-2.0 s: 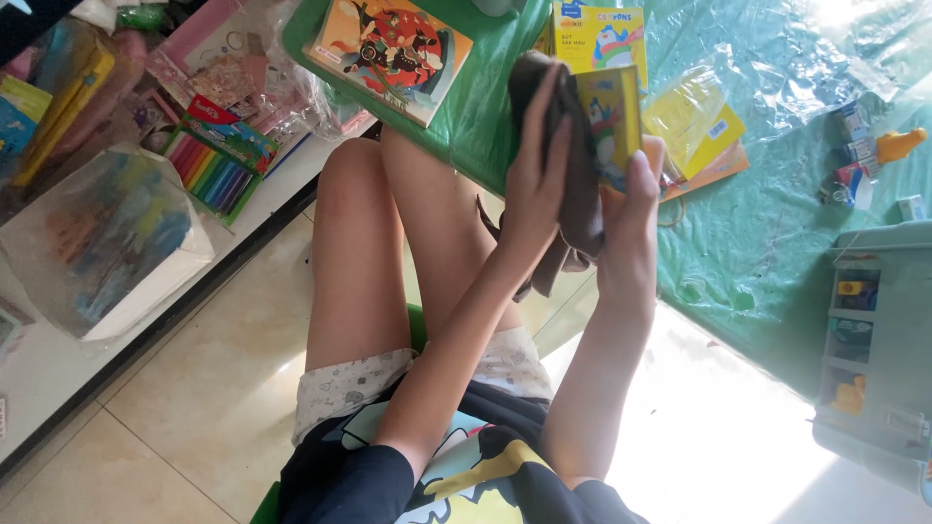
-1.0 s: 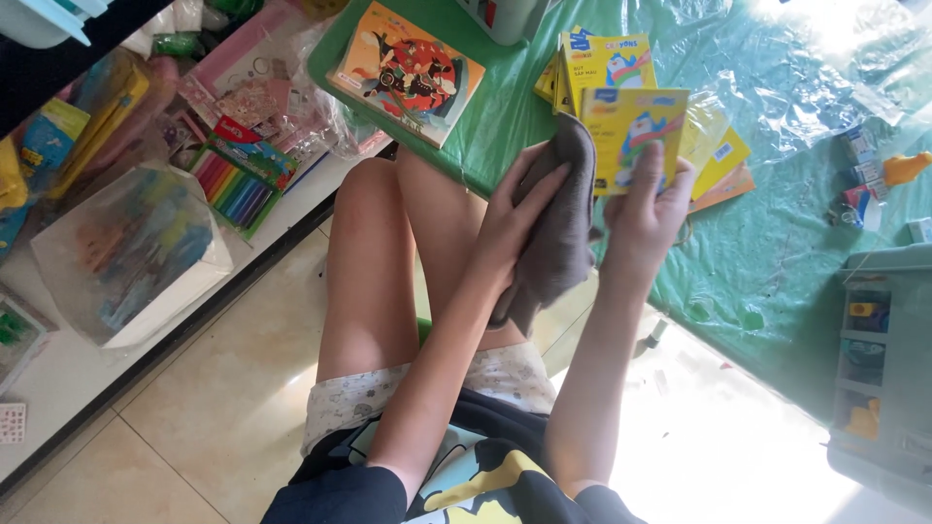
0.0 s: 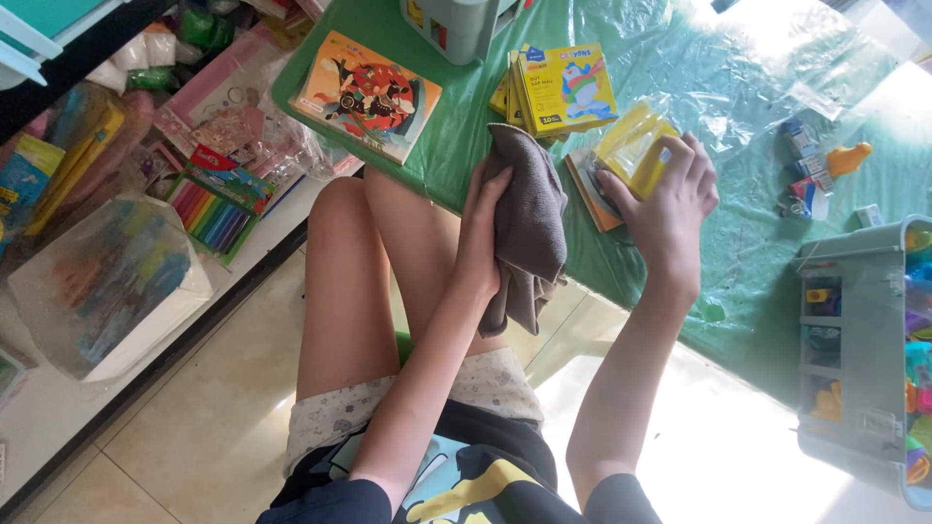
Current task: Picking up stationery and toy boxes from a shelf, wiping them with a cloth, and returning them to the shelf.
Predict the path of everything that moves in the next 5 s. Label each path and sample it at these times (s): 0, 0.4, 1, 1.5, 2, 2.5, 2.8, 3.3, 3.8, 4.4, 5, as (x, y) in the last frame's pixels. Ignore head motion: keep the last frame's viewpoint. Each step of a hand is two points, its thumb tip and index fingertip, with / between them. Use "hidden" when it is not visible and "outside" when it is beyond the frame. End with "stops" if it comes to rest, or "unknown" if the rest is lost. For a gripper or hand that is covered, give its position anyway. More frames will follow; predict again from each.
gray-brown cloth: (527, 226) (532, 220) (605, 223) (540, 207) (491, 208) (505, 226) (522, 239) (514, 230) (531, 228) (514, 218) (520, 220)
yellow crayon box: (638, 148) (633, 156) (723, 165) (564, 167) (512, 200) (487, 222) (573, 190) (571, 186) (563, 160) (560, 75) (559, 71)
clear plastic wrapper: (641, 131) (644, 136) (638, 143) (638, 143) (638, 143) (638, 143) (638, 143) (638, 143) (638, 143) (638, 143) (758, 191)
left hand: (501, 171)/(506, 146) (508, 172)/(510, 146) (574, 175)/(582, 153) (529, 181)/(532, 143) (459, 170)/(492, 147) (459, 174)/(495, 166) (510, 191)/(504, 164) (503, 190)/(493, 175) (540, 216)/(537, 190) (470, 185)/(479, 161) (478, 180)/(491, 157)
right hand: (602, 174)/(672, 135) (624, 195)/(657, 151) (687, 199)/(766, 173) (597, 215)/(607, 175) (526, 250)/(541, 195) (499, 275)/(504, 223) (627, 228)/(588, 204) (585, 221)/(589, 193) (566, 205)/(578, 159) (562, 111)/(623, 76) (713, 217)/(730, 197)

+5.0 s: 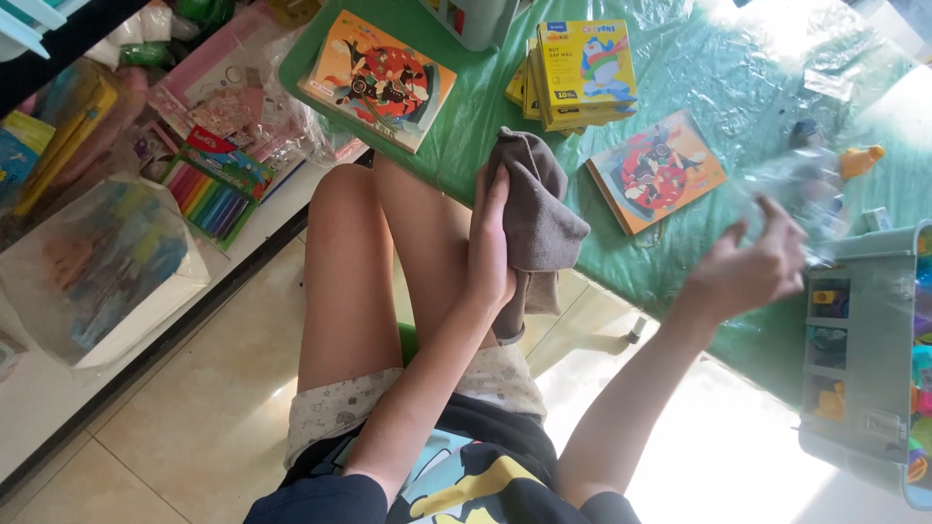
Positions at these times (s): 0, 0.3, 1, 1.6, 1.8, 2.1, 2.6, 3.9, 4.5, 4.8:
gray-brown cloth: (536, 215) (547, 220) (590, 233) (618, 223) (629, 228) (632, 212) (618, 227) (614, 288) (553, 241) (479, 226)
orange illustrated notebook: (657, 170) (652, 169) (658, 172) (666, 168) (683, 173) (729, 243) (772, 223) (684, 178) (664, 122) (476, 85)
left hand: (495, 173)/(508, 149) (512, 177)/(523, 155) (575, 182)/(575, 167) (720, 241)/(722, 209) (739, 261)/(758, 226) (721, 226)/(735, 176) (637, 188)/(629, 147) (633, 234)/(633, 202) (548, 191)/(551, 176) (438, 175)/(431, 152)
right hand: (732, 220)/(751, 200) (648, 211)/(720, 172) (647, 169)/(731, 134) (728, 231)/(731, 198) (741, 248)/(747, 212) (756, 264)/(759, 229) (822, 284)/(832, 245) (724, 223)/(754, 193) (704, 174)/(693, 155) (548, 86)/(544, 73)

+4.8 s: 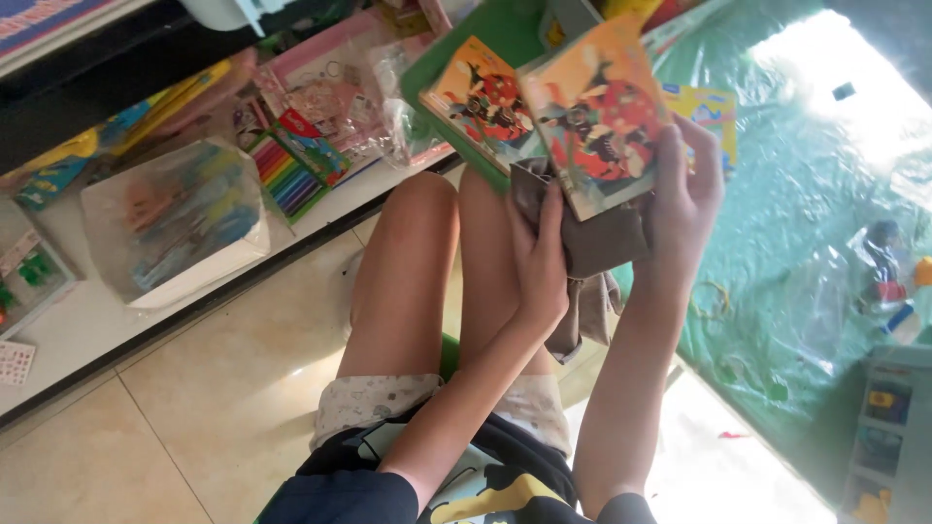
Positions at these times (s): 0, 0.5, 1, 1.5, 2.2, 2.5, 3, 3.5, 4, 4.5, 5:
gray-brown cloth: (594, 247) (499, 203) (538, 212) (638, 212) (805, 275) (783, 260) (682, 381) stops
orange illustrated notebook: (600, 116) (494, 94) (492, 113) stops
left hand: (550, 192)/(543, 169) (479, 165)/(464, 155) (506, 167)/(499, 149) (605, 207)/(576, 167) (632, 232)/(632, 189) (634, 231)/(647, 200) (503, 213)/(502, 164) outside outside outside outside
right hand: (680, 132)/(674, 120) (546, 80)/(548, 70) (568, 219)/(587, 154) (638, 238)/(639, 208) (780, 292)/(802, 273) (766, 275)/(784, 252) (605, 224)/(653, 176) outside outside outside outside

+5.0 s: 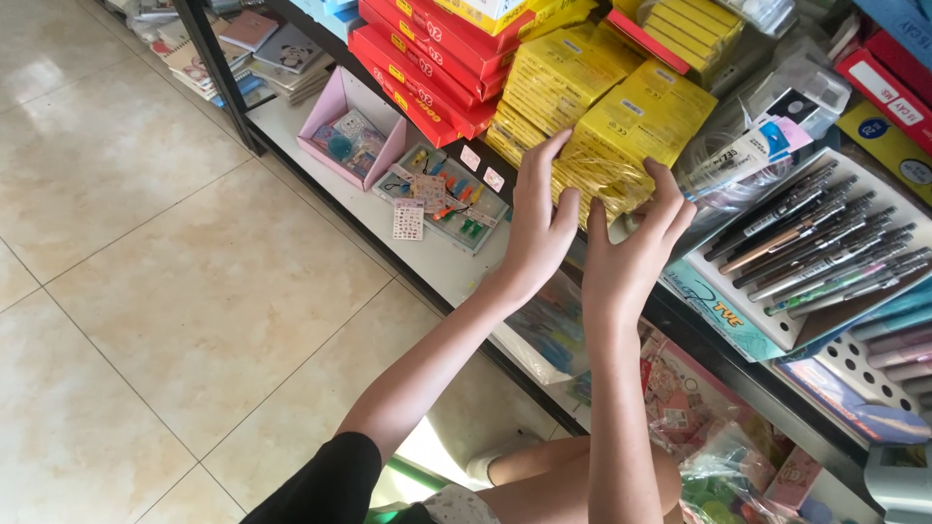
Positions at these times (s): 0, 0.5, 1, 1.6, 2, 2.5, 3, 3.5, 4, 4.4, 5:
wrapped pack of yellow crayon boxes: (638, 128) (627, 140) (622, 142) (599, 164) (579, 180) (583, 187) (653, 233) (825, 430) outside outside outside
left hand: (571, 189)/(566, 129) (629, 214)/(562, 127) (623, 211)/(579, 128) (603, 239)/(549, 167) (578, 254)/(514, 180) (562, 287)/(500, 210) (624, 320)/(557, 226) (752, 481)/(747, 339) outside outside outside
right hand: (594, 204)/(655, 164) (603, 218)/(676, 172) (597, 233)/(662, 174) (600, 227)/(672, 171) (611, 215)/(681, 157) (621, 208)/(677, 174) (706, 271)/(773, 250) outside outside outside outside

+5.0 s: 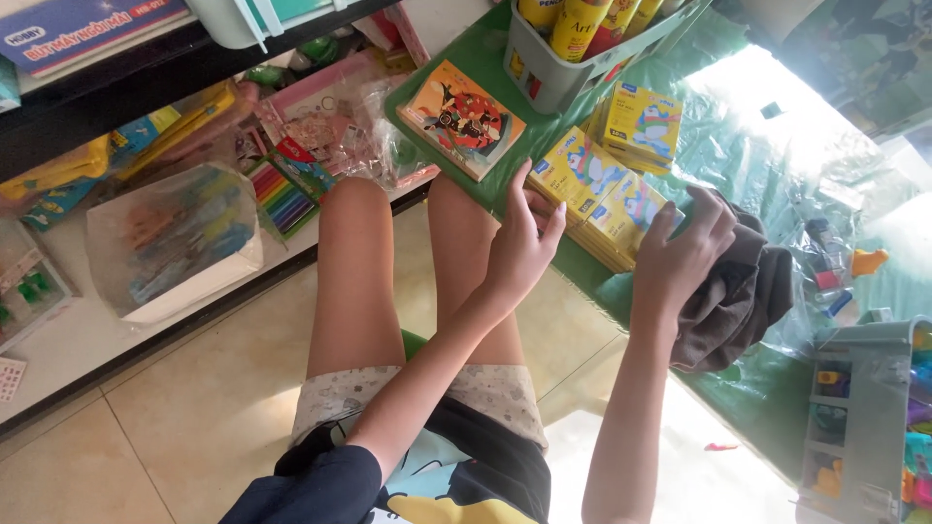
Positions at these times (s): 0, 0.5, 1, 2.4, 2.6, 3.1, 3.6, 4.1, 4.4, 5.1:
wrapped pack of yellow crayon boxes: (600, 198) (490, 254) stops
wrapped pack of yellow crayon boxes: outside outside outside outside outside outside outside (474, 222) (548, 233) (562, 213)
left hand: (565, 209)/(528, 164) (428, 180)/(414, 130) outside outside outside outside (87, 364)/outside (462, 315)/(409, 283) (572, 368)/(553, 307) (572, 330)/(567, 270)
right hand: (668, 209)/(692, 191) (523, 165)/(553, 132) outside outside outside outside (86, 330)/(64, 284) (492, 285)/(525, 242) (619, 233)/(611, 204) (634, 200)/(636, 178)

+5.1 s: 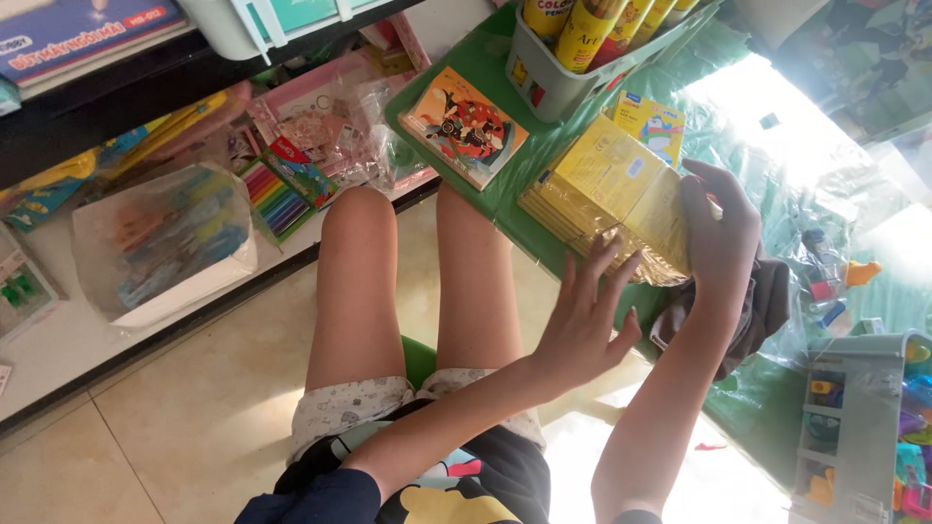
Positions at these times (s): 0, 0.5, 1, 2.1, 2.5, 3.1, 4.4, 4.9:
wrapped pack of yellow crayon boxes: (623, 196) (616, 190) (615, 191) (614, 188) (613, 189) (606, 177) (596, 211) hidden
left hand: (632, 313)/(633, 252) (588, 277)/(623, 227) (584, 277)/(622, 228) (582, 278)/(619, 231) (579, 277)/(617, 229) (588, 266)/(623, 216) (389, 227)/(377, 165) outside
right hand: (692, 184)/(692, 163) (647, 210)/(650, 184) (649, 210)/(650, 184) (650, 211)/(651, 186) (648, 210)/(649, 184) (646, 195)/(650, 175) (437, 192)/(435, 141) outside

